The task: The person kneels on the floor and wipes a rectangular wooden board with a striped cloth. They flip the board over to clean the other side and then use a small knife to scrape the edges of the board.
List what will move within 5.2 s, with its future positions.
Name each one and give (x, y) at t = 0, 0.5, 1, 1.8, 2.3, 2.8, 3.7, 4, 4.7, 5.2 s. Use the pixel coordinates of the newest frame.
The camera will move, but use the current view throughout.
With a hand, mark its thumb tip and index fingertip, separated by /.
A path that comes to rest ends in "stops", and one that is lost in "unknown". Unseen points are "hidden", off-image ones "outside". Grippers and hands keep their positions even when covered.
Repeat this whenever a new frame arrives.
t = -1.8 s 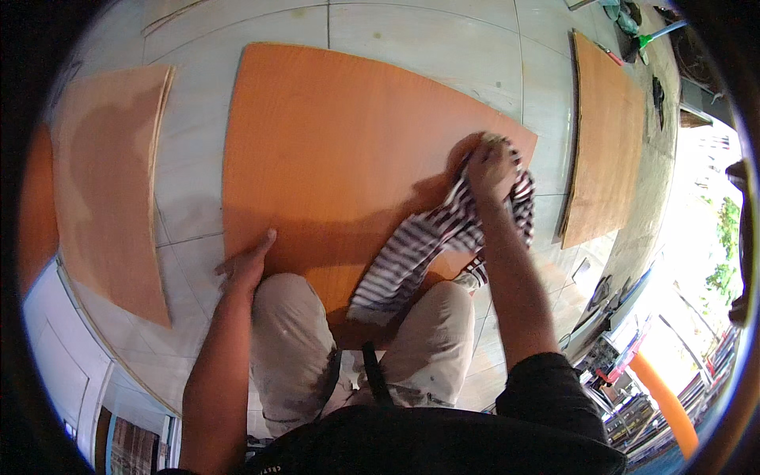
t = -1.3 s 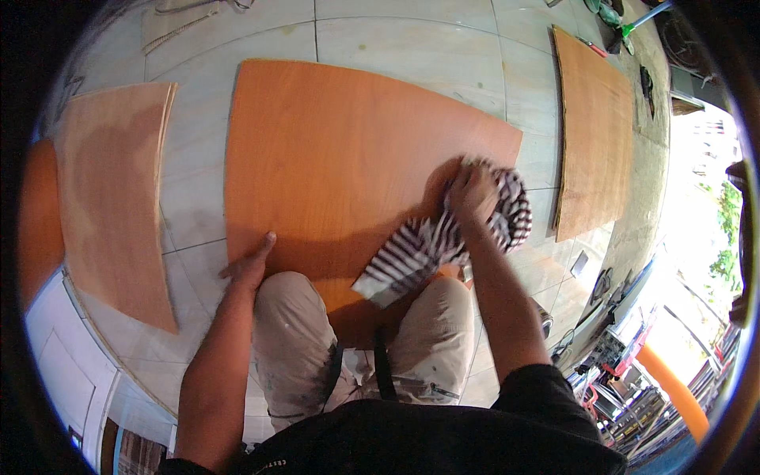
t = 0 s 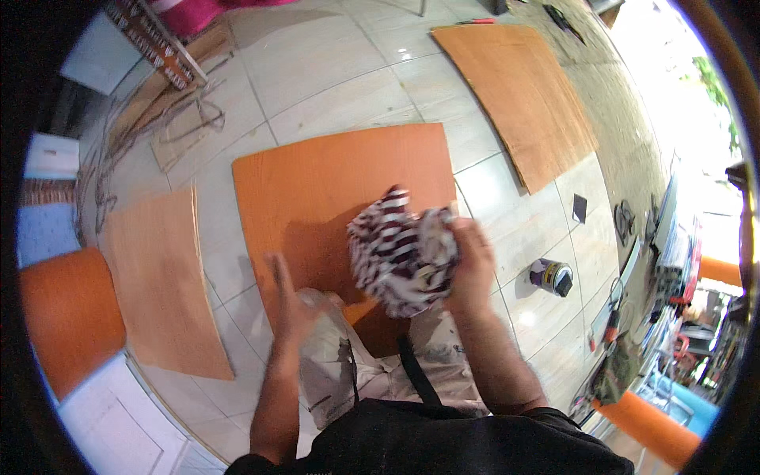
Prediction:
maroon and white striped cloth: (401, 255) (345, 301) (345, 345) (384, 308) (369, 225) (379, 239) (371, 267) (365, 262) (386, 159) (422, 199)
left hand: (336, 299)/(274, 257) (302, 315)/(284, 291) (289, 351)/(278, 313) (393, 391)/(404, 367) (356, 289)/(362, 255) (364, 275)/(361, 262) (359, 271)/(351, 262) (353, 252)/(347, 259) (376, 144)/(370, 157) (413, 169)/(408, 178)
right hand: (456, 222)/(445, 227) (441, 279)/(434, 276) (392, 303)/(363, 305) (403, 323)/(386, 314) (373, 272)/(361, 253) (399, 210)/(420, 195) (365, 270)/(367, 264) (366, 256)/(371, 255) (388, 144)/(391, 145) (420, 167)/(427, 171)

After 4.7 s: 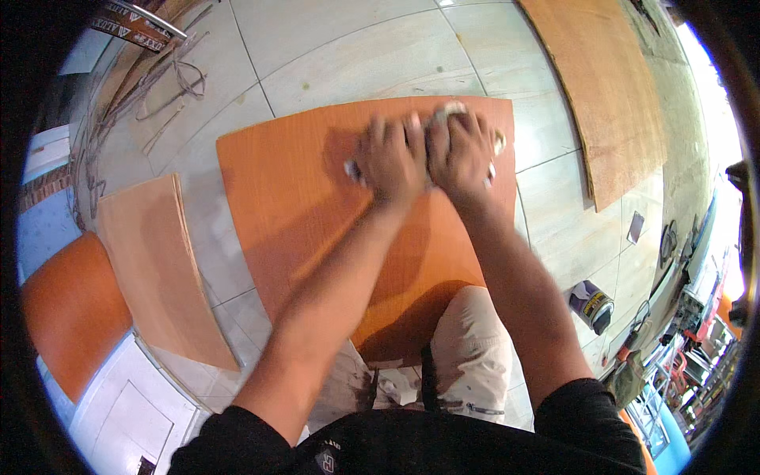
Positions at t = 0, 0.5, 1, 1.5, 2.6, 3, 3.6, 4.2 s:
maroon and white striped cloth: (427, 145) (470, 201) (472, 191) (434, 153) (333, 140) (313, 276) (251, 183) (284, 164)
left hand: (416, 122)/(404, 136) (463, 159)/(455, 168) (462, 172)/(451, 170) (419, 97)/(413, 108) (304, 103)/(298, 108) (291, 253)/(289, 259) (224, 161)/(226, 168) (252, 119)/(254, 128)
right hand: (433, 125)/(437, 124) (473, 155)/(480, 160) (469, 171)/(478, 170) (428, 97)/(442, 100) (313, 95)/(326, 90) (298, 260)/(300, 244) (226, 162)/(229, 150) (262, 117)/(273, 109)

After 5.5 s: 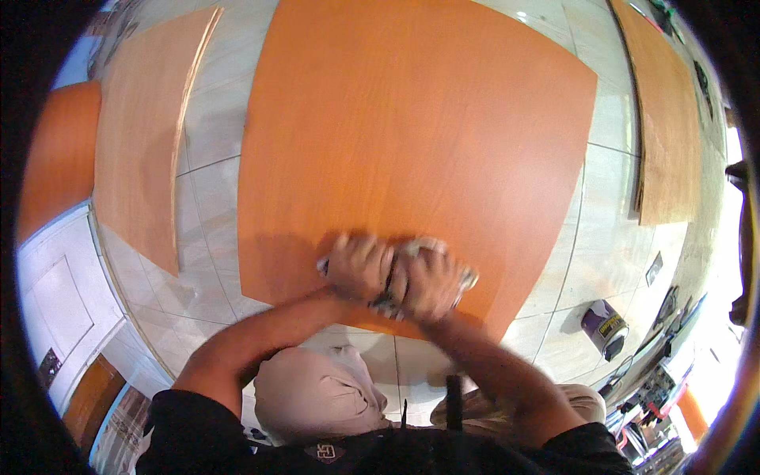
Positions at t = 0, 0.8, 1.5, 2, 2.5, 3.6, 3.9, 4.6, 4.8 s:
maroon and white striped cloth: (398, 275) (498, 248) (508, 311) (350, 312) (489, 127) (313, 128) (300, 157) (327, 168) (379, 35)
left hand: (390, 256)/(384, 256) (517, 202)/(504, 199) (329, 296)/(317, 281) (265, 279)/(244, 269) (269, 280)/(240, 269) (293, 298)/(263, 276) (293, 301)/(265, 279) (286, 299)/(263, 279) (281, 304)/(253, 279)
right hand: (396, 266)/(402, 247) (528, 216)/(531, 204) (528, 276)/(524, 274) (355, 337)/(350, 316) (458, 106)/(497, 85) (294, 153)/(302, 106) (285, 171)/(288, 135) (312, 169)/(315, 136) (354, 31)/(384, 6)

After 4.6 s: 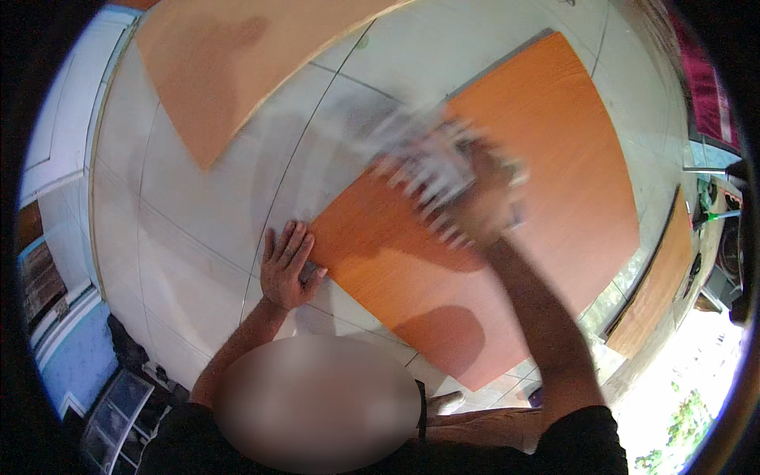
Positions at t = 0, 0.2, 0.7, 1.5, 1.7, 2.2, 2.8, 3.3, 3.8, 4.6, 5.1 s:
maroon and white striped cloth: (437, 172) (557, 118) (562, 202) (621, 224) (600, 235) (456, 388) (525, 376) (527, 367) (538, 371) stops
orange laminated wooden board: (493, 214) (493, 214) (493, 214) (493, 214) (493, 214) (493, 214) (493, 214) (493, 214) (493, 214) (505, 204) (501, 206)
left hand: (321, 268)/(309, 234) (318, 272)/(299, 227) (313, 265)/(294, 224) (299, 261)/(282, 220) (294, 253)/(281, 215) (302, 225)/(288, 191) (385, 309)/(403, 279) (322, 195)/(301, 162) (311, 157)/(297, 147) (412, 118)/(393, 102) (424, 100)/(411, 94)
right hand: (450, 172)/(467, 147) (557, 105)/(582, 108) (557, 208)/(576, 201) (618, 217)/(634, 224) (593, 244)/(615, 242) (463, 409)/(473, 379) (498, 364)/(516, 351) (553, 374)/(556, 371) (494, 345)/(491, 341) (504, 345)/(500, 339) (510, 349)/(508, 348)

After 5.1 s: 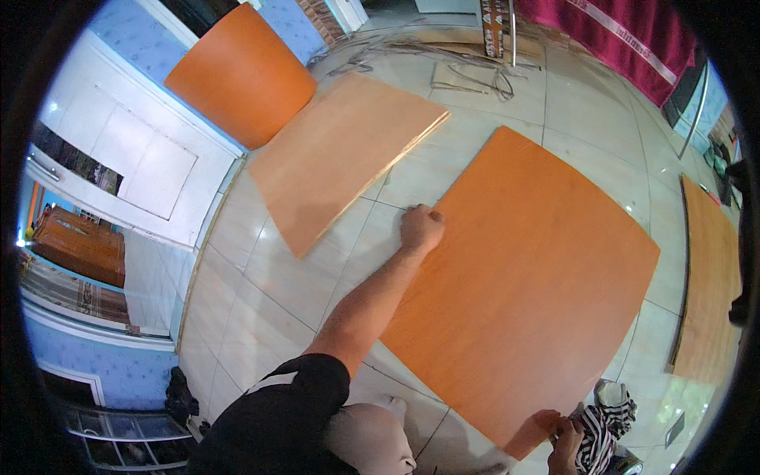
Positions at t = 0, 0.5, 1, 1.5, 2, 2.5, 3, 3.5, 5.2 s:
orange laminated wooden board: (522, 285) (521, 292) (520, 291) (519, 290) (520, 290) (542, 296) (574, 295) (554, 296) (525, 293)
left hand: (437, 215)/(430, 214) (423, 275)/(404, 247) (438, 349)/(439, 317) (427, 393)/(439, 376) (365, 297)/(346, 285) (397, 293)/(384, 272) (408, 394)/(423, 342) (361, 321)/(366, 329) (502, 357)/(534, 330)
right hand: (563, 420)/(562, 420) (551, 416)/(558, 417) (546, 424)/(554, 421) (524, 435)/(541, 417) (565, 406)/(558, 406) (581, 413)/(577, 419) (617, 411)/(614, 423) (609, 409)/(604, 420) outside

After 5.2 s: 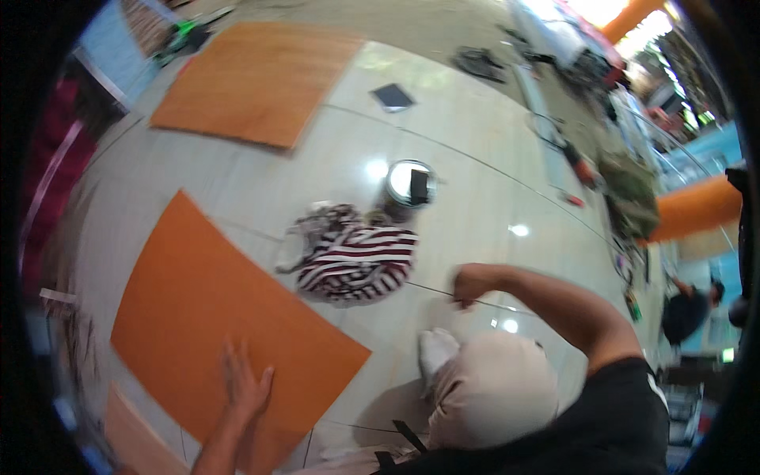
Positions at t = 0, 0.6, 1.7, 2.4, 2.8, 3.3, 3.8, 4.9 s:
red utility knife: (572, 199) hidden (580, 193) (571, 197) (524, 211) (342, 179) (246, 215) (265, 234)
left hand: (269, 372)/(241, 343) (263, 317)/(227, 300) (345, 349)/(298, 328) (356, 358)/(335, 328) (334, 336)/(301, 316) (272, 296)/(236, 274) stops
right hand: (455, 304)/(457, 306) (570, 214)/(569, 195) (572, 212)/(574, 206) (569, 209)/(574, 206) (537, 232)/(531, 223) (339, 198)/(343, 195) (244, 194)/(251, 202) (284, 240)/(285, 236)

